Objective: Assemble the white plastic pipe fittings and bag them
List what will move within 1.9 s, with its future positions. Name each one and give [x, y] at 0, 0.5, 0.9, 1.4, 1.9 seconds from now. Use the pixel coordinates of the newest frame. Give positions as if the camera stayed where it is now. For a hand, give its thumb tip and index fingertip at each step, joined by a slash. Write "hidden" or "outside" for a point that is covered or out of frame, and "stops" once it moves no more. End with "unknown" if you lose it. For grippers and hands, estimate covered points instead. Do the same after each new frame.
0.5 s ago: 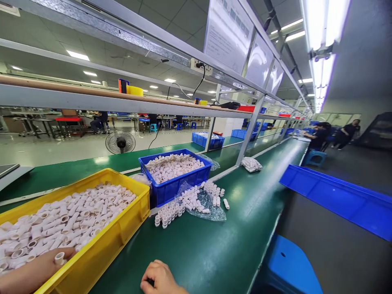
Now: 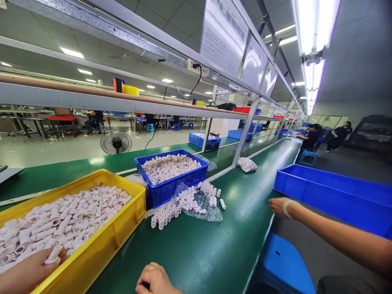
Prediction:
handful of white plastic pipe fittings: hidden hidden [28, 236] [119, 265] [124, 267]
right hand: [139, 290]/[137, 289] [141, 278]/[140, 287] [141, 277]/[140, 287] [136, 287]/[139, 262] [131, 293]/[134, 282]

